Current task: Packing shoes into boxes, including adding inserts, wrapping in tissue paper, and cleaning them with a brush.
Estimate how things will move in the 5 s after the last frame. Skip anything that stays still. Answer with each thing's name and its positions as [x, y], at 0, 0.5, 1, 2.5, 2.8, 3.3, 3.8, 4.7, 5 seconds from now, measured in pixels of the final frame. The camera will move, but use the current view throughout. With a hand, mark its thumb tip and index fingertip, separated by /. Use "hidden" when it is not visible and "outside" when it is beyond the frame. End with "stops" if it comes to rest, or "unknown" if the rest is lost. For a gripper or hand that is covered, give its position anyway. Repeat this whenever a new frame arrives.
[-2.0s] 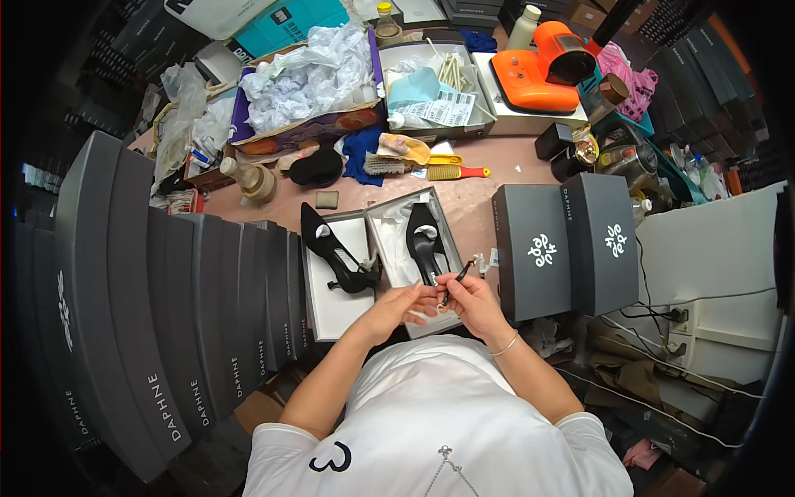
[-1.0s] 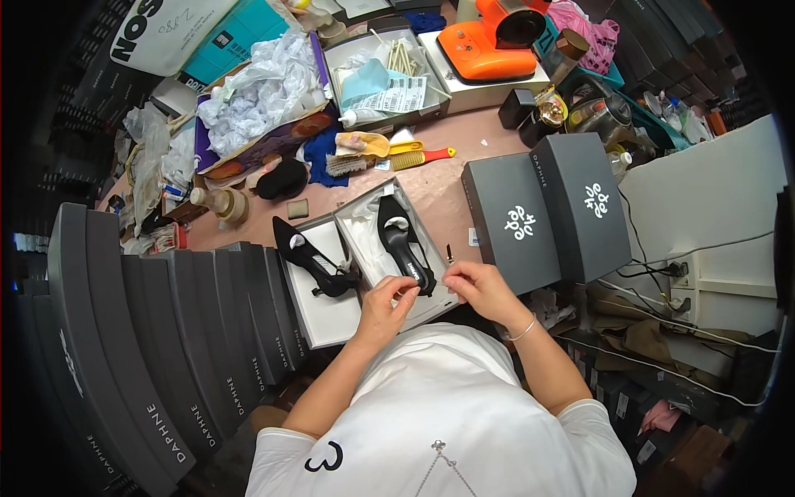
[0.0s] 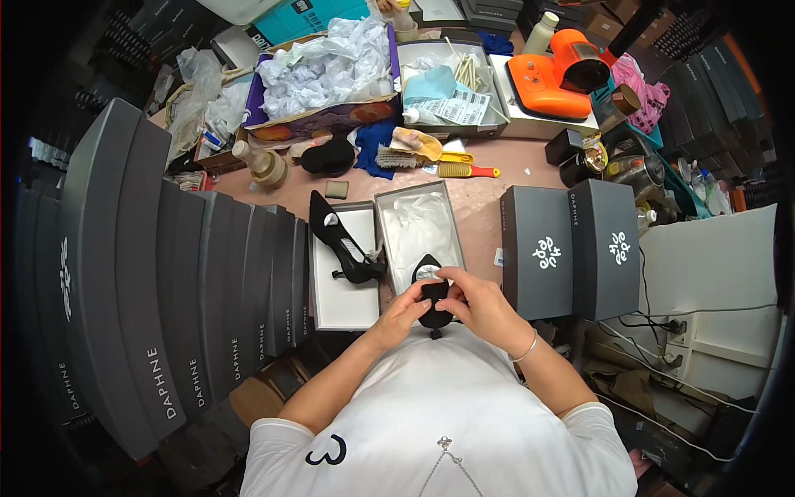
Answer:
black pointed high-heel shoe: [432, 296] [443, 285] [444, 284] [416, 278] [409, 279] [399, 273] [405, 270] [434, 311] [442, 382]
yellow brush with white bristles: [415, 158] [415, 158] [415, 158] [415, 158] [415, 158] [415, 158] [409, 168] [593, 278] [597, 401]
left hand: [430, 303]/[442, 284] [434, 305]/[432, 294] [437, 304]/[435, 297] [390, 262]/[423, 265] [409, 282]/[415, 275] [403, 275]/[410, 275] [410, 278]/[419, 277] [437, 323]/[446, 297] [449, 383]/[455, 360]
right hand: [442, 298]/[443, 284] [440, 304]/[451, 290] [442, 304]/[451, 291] [445, 309]/[423, 297] [467, 275]/[463, 241] [474, 176]/[475, 169] [436, 168]/[434, 160] [548, 312]/[543, 290] [538, 405]/[556, 388]

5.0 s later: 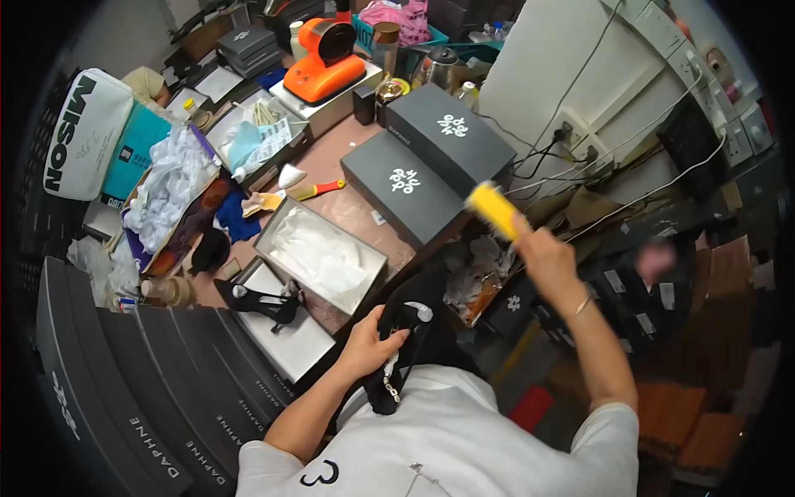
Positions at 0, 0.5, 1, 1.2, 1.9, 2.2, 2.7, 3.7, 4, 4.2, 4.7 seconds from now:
black pointed high-heel shoe: [402, 335] [471, 346] [491, 318] [476, 357] [408, 277] [412, 270] [455, 296] [480, 340] [498, 326] [504, 319] [475, 353]
yellow brush with white bristles: [501, 216] [560, 256] [499, 345] [499, 314] [470, 332] [461, 333] [532, 290] [501, 357] [511, 337] [527, 305] [489, 304]
left hand: [406, 330]/[398, 311] [449, 349]/[436, 316] [451, 340]/[444, 304] [449, 336]/[434, 296] [385, 260]/[393, 257] [387, 268]/[399, 264] [418, 282]/[437, 293] [432, 344]/[436, 339] [442, 382]/[443, 396] [420, 361]/[432, 370] [442, 339]/[460, 345]
right hand: [487, 280]/[480, 251] [549, 281]/[550, 258] [509, 315]/[503, 296] [504, 304]/[500, 290] [468, 336]/[466, 318] [471, 336]/[476, 309] [501, 321]/[509, 284] [481, 338]/[478, 330] [490, 324]/[491, 318] [499, 314]/[501, 308] [462, 337]/[452, 314]

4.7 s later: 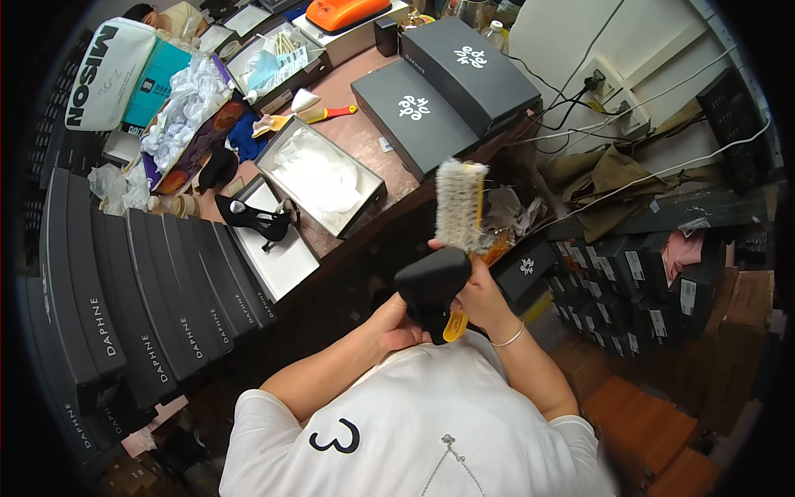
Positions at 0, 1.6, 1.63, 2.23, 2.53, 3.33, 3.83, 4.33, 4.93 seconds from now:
black pointed high-heel shoe: [432, 286] [298, 233] [284, 230] [229, 180] [190, 157] stops
black pointed high-heel shoe: [253, 219] [253, 219] [253, 219] [261, 221] [257, 215] [278, 212] [269, 202] [267, 190] [258, 187]
yellow brush with white bristles: [461, 230] [386, 234] [382, 229] [332, 173] [308, 193] [288, 182] [320, 152] [314, 178] [300, 167]
left hand: [424, 276]/[445, 288] [379, 248]/[405, 245] [373, 246]/[398, 241] [259, 220]/[265, 221] [255, 218]/[276, 207] [264, 209]/[292, 186] [264, 206]/[282, 195] [267, 198]/[274, 186] [336, 242]/[344, 234]
right hand: [441, 276]/[435, 247] [400, 287]/[400, 243] [390, 282]/[391, 241] [334, 210]/[344, 184] [304, 217]/[307, 217] [306, 210]/[312, 194] [322, 188]/[323, 181] [316, 208]/[314, 196] [314, 206]/[300, 187]

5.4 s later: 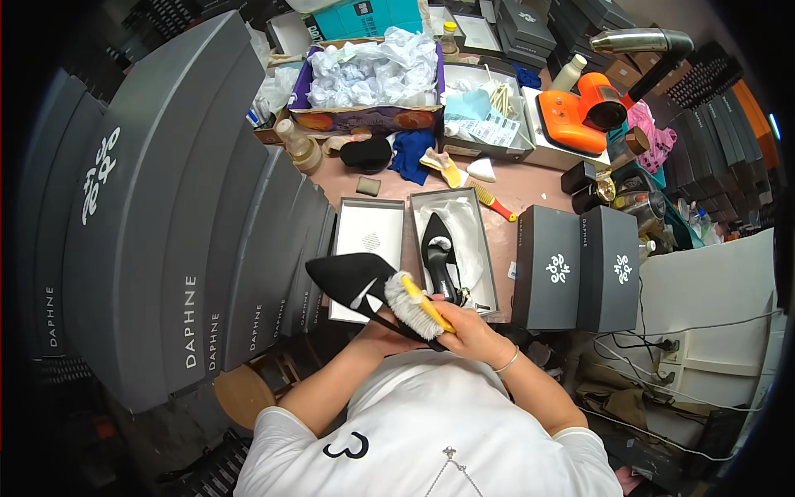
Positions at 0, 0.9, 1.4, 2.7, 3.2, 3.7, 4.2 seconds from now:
black pointed high-heel shoe: [370, 294] [373, 307] [363, 290] [371, 281] [377, 295] [417, 270] [396, 246]
yellow brush with white bristles: [421, 307] [427, 325] [434, 325] [429, 323] [423, 311] [501, 246] [501, 246]
left hand: [402, 285]/[439, 298] [376, 280]/[387, 276] [343, 272]/[358, 265] [353, 267]/[362, 264] [374, 274]/[386, 273] [410, 289]/[429, 289] [363, 299]/[370, 305]
right hand: [440, 332]/[426, 307] [465, 347]/[452, 321] [471, 348]/[460, 321] [456, 345]/[445, 322] [460, 337]/[454, 309] [461, 325]/[457, 250] [405, 328]/[422, 309]

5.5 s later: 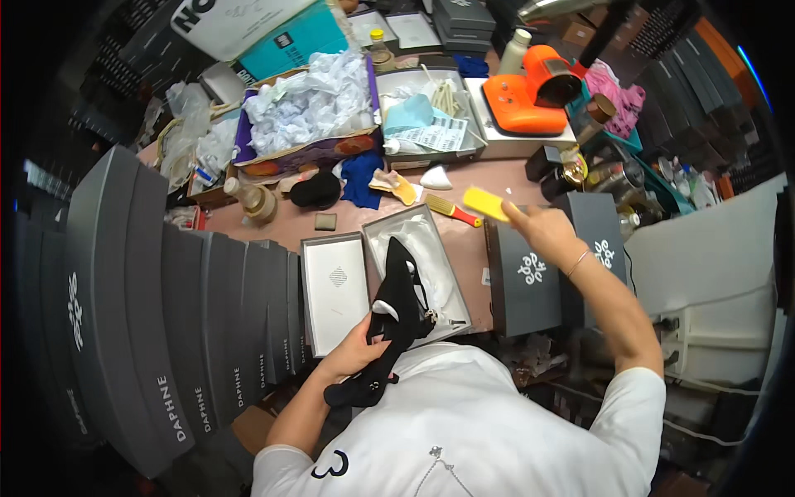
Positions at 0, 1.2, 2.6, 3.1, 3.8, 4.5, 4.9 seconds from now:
black pointed high-heel shoe: [383, 333] [381, 304] [362, 309] [364, 278] [342, 302] [329, 276] [318, 290]
yellow brush with white bristles: [494, 207] [394, 219] [406, 224] [398, 235] [388, 250] [370, 337] [418, 296]
left hand: [395, 342]/[393, 309] [389, 311]/[354, 270] [350, 326]/[362, 303] [327, 307]/[349, 294] [343, 296]/[359, 284] [317, 284]/[345, 280] [308, 275]/[321, 272]
right hand: [487, 276]/[462, 257] [382, 249]/[382, 251] [438, 246]/[427, 222] [382, 297]/[379, 257] [409, 293]/[403, 252] [417, 333]/[400, 308] [452, 313]/[438, 292]

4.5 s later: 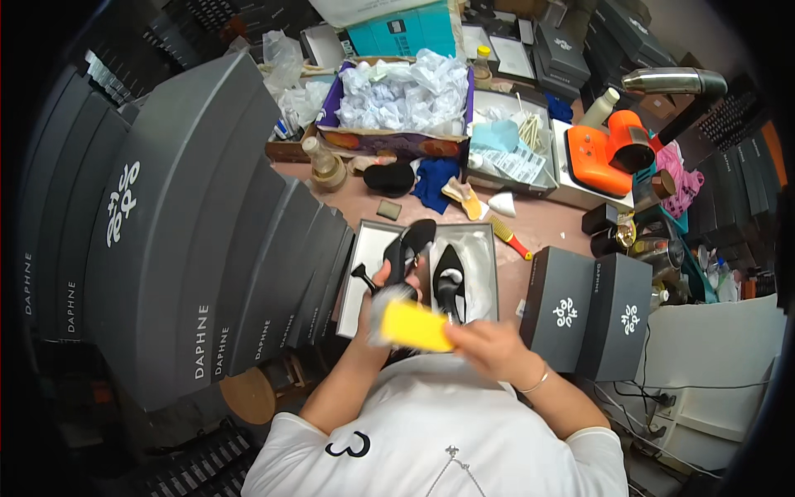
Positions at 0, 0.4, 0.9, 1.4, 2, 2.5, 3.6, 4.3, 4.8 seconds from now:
black pointed high-heel shoe: [448, 281] [448, 281] [448, 281] [448, 281] [448, 281] [448, 281] [448, 281] [425, 267] [432, 307]
black pointed high-heel shoe: [402, 258] [376, 269] [400, 242] [407, 274] [429, 307] [432, 313] [391, 272] stops
yellow brush with white bristles: [420, 327] [469, 304] [529, 271] [504, 287] [517, 226] [512, 248] [414, 322] [499, 282] [538, 232]
left hand: [384, 262]/[414, 267] [370, 252]/[382, 254] [407, 271]/[420, 269] [410, 314]/[423, 295] [429, 348]/[429, 338] [430, 352]/[431, 340] [388, 295]/[387, 289] [443, 279]/[447, 253] [440, 345]/[443, 336]
right hand: [461, 337]/[456, 309] [493, 329]/[488, 306] [536, 305]/[542, 282] [506, 306]/[510, 284] [523, 275]/[510, 252] [536, 277]/[531, 252] [434, 351]/[437, 330] [479, 315]/[479, 303] [539, 292]/[534, 259]

